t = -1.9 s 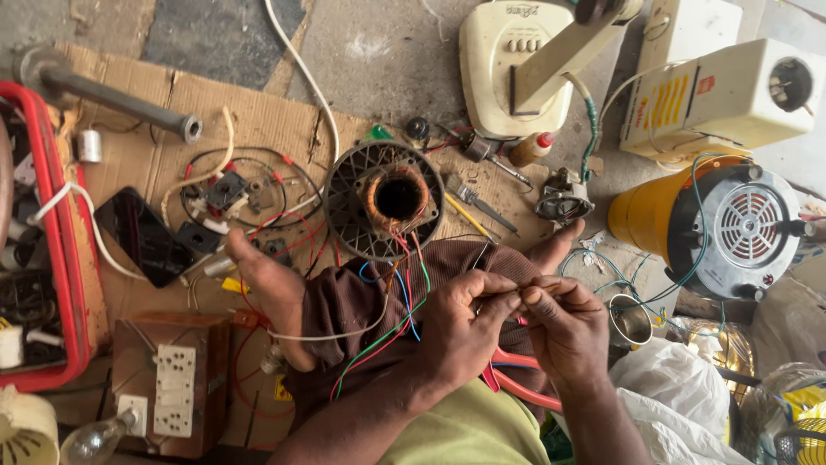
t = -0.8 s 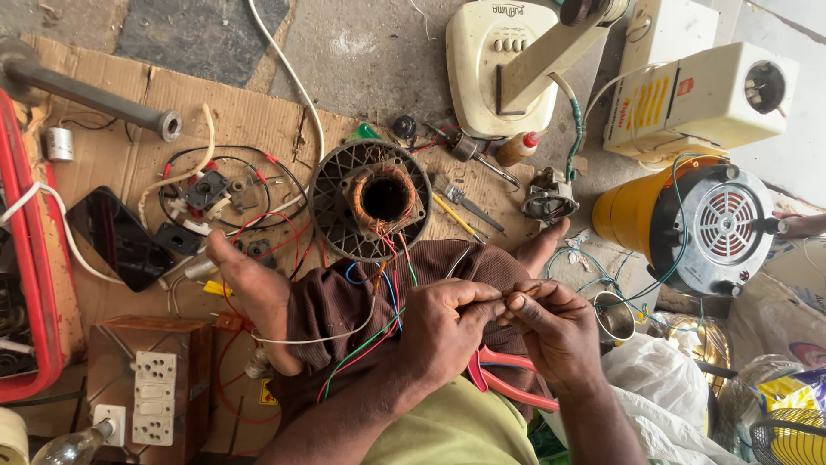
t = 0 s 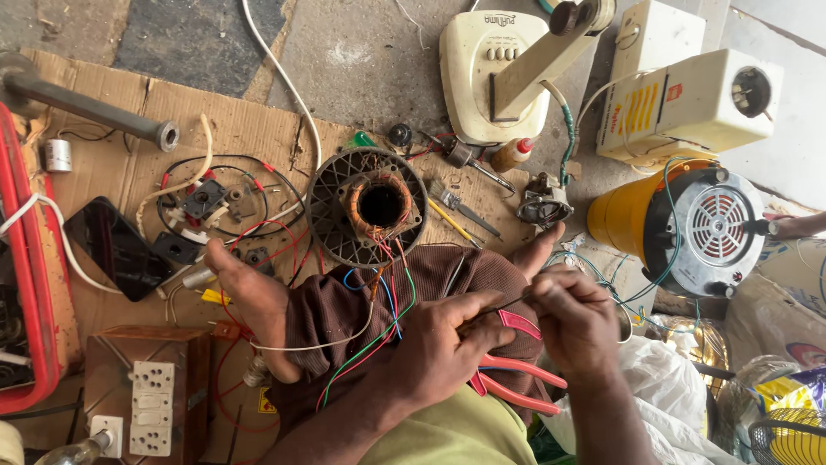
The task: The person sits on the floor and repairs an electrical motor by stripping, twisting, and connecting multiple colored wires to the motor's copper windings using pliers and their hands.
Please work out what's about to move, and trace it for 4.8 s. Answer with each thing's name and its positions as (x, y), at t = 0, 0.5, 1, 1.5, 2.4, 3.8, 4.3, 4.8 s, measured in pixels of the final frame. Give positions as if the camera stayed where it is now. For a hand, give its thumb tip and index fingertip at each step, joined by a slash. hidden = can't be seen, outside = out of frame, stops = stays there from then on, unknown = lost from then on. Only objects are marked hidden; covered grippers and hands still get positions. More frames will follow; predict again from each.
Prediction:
red-handled wire stripper: (497, 333) (478, 338) (534, 299) (512, 329) (495, 316) (488, 345) stops
thin black wire: (460, 271) (455, 267) (444, 268) (459, 267) (469, 278) (437, 221) stops
left hand: (496, 322)/(501, 300) (460, 302)/(460, 289) (456, 305)/(458, 293) (462, 298)/(459, 285) (469, 304)/(470, 293) (387, 245)/(386, 232) (399, 244)/(394, 232) (398, 240)/(398, 238)
right hand: (547, 287)/(544, 287) (493, 329)/(505, 307) (576, 317)/(570, 301) (498, 343)/(497, 299) (492, 343)/(497, 278) (426, 259)/(417, 251) (425, 234)/(414, 243) (425, 242)/(415, 244)

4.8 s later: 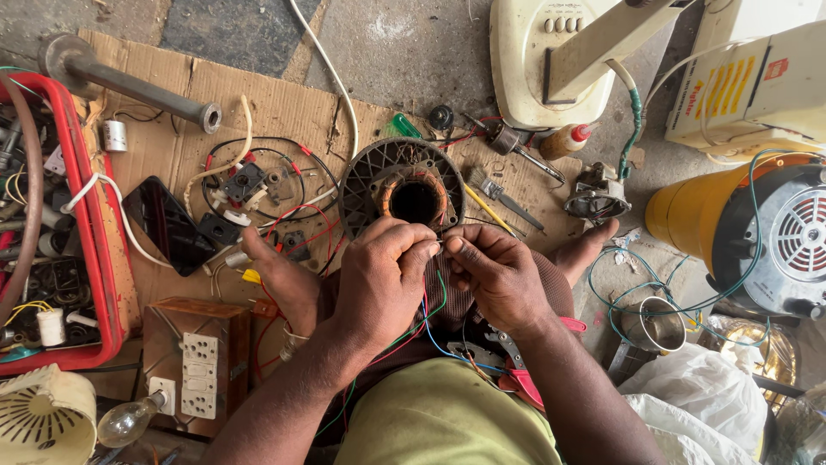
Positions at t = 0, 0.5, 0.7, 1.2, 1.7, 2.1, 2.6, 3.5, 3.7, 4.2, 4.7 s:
left hand: (429, 241)/(429, 239) (429, 238)/(426, 239) (428, 238)/(428, 237) (426, 247)/(428, 241) (434, 255)/(425, 244) (431, 245)/(426, 248) (428, 253)/(428, 247) (426, 259)/(426, 253) (431, 262)/(432, 250) (434, 259)/(429, 260) (432, 264)/(430, 261)
right hand: (458, 242)/(447, 242) (455, 247)/(445, 242) (454, 248)/(445, 242) (453, 252)/(448, 242) (457, 247)/(447, 247) (452, 255)/(444, 251) (451, 260)/(444, 251) (450, 265)/(444, 254) (454, 263)/(447, 252) (450, 266)/(443, 254) (448, 270)/(441, 256)

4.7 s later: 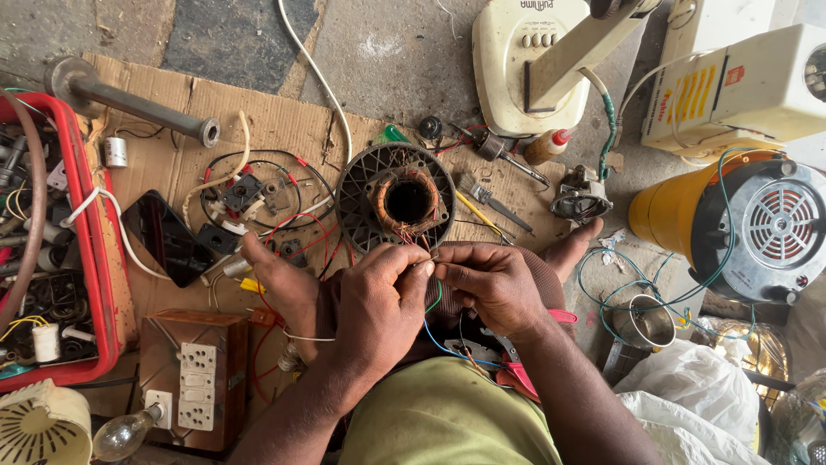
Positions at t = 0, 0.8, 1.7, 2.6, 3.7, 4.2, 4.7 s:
thin black wire: (465, 222) (464, 221) (478, 228) (459, 225) (472, 291) (463, 328) (468, 316)
left hand: (428, 261)/(426, 259) (431, 275)/(430, 275) (450, 226)/(454, 222) (442, 229)/(453, 221) (446, 228)/(451, 217) (446, 229)/(453, 220) (451, 228)/(460, 211)
right hand: (444, 270)/(436, 257) (454, 245)/(447, 251) (482, 260)/(476, 265) (466, 242)/(462, 248) (493, 262)/(483, 263) (452, 236)/(457, 242) (526, 356)/(523, 346)

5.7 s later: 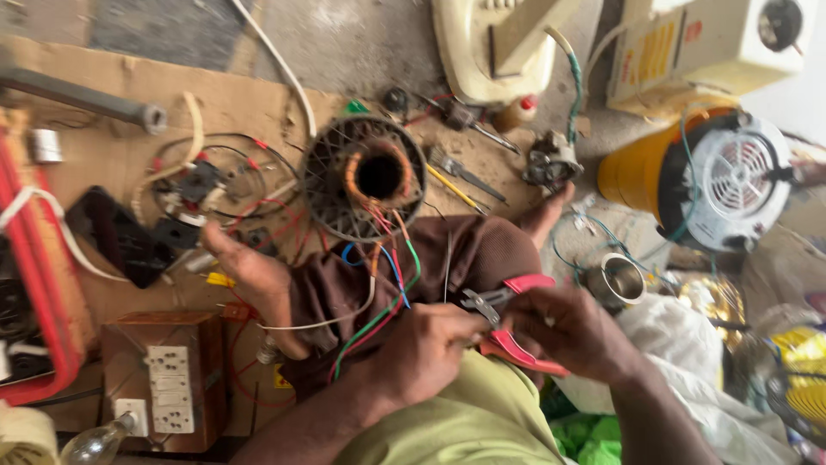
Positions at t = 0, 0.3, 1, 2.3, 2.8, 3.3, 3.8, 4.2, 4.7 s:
red-handled wire stripper: (501, 310) (502, 318) (494, 305) (510, 254) (525, 276) (475, 296) stops
left hand: (471, 329)/(489, 321) (489, 322)/(495, 303) (455, 303)/(461, 292) (428, 291)/(433, 280) (430, 291)/(437, 286) (451, 287)/(457, 279) stops
right hand: (513, 323)/(508, 316) (523, 298)/(511, 296) (514, 300)/(515, 262) (521, 272)/(516, 234) (521, 279)/(521, 256) (480, 316)/(474, 255) (476, 316)/(477, 254) (488, 315)/(484, 263) (485, 310)/(475, 264)

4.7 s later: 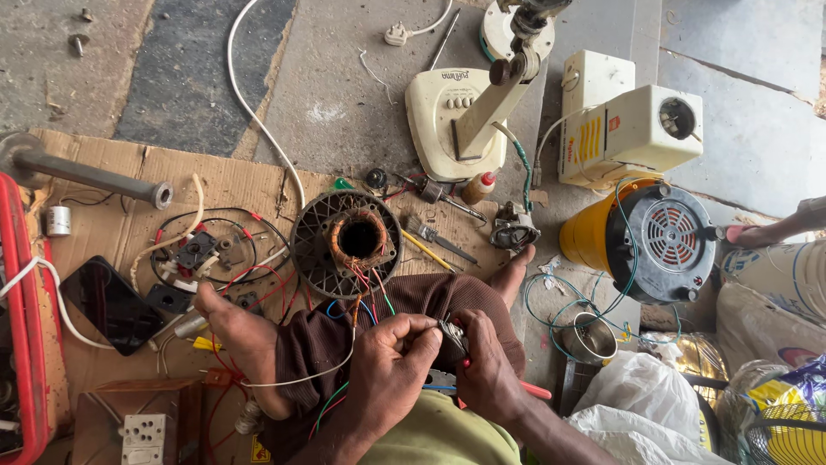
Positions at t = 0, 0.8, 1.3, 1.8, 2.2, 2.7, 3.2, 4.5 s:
red-handled wire stripper: (456, 341) (470, 368) stops
thin black wire: (439, 324) (358, 306) (381, 278) (397, 274) stops
left hand: (437, 335)/(441, 334) (349, 332)/(354, 319) (366, 296)/(367, 285) (385, 274)/(384, 269) stops
right hand: (467, 363)/(456, 317) (454, 347)/(472, 297) (393, 285)/(395, 277) (406, 292)/(406, 284) (405, 291)/(408, 280) (410, 282)/(404, 273) (409, 266)/(406, 265) (412, 293)/(410, 271)

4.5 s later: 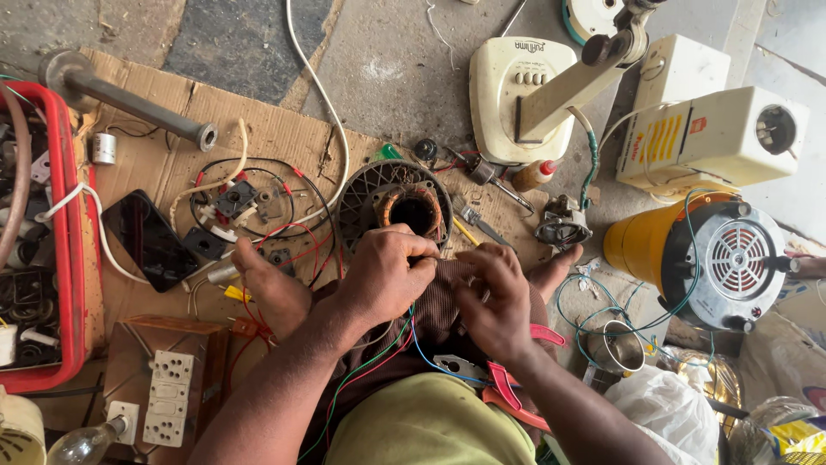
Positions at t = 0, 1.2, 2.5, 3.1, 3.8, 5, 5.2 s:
right hand: (459, 281)/(460, 258) (445, 278)/(449, 261) (455, 277)/(462, 253) (467, 260)/(454, 264) (465, 261)/(455, 267) stops

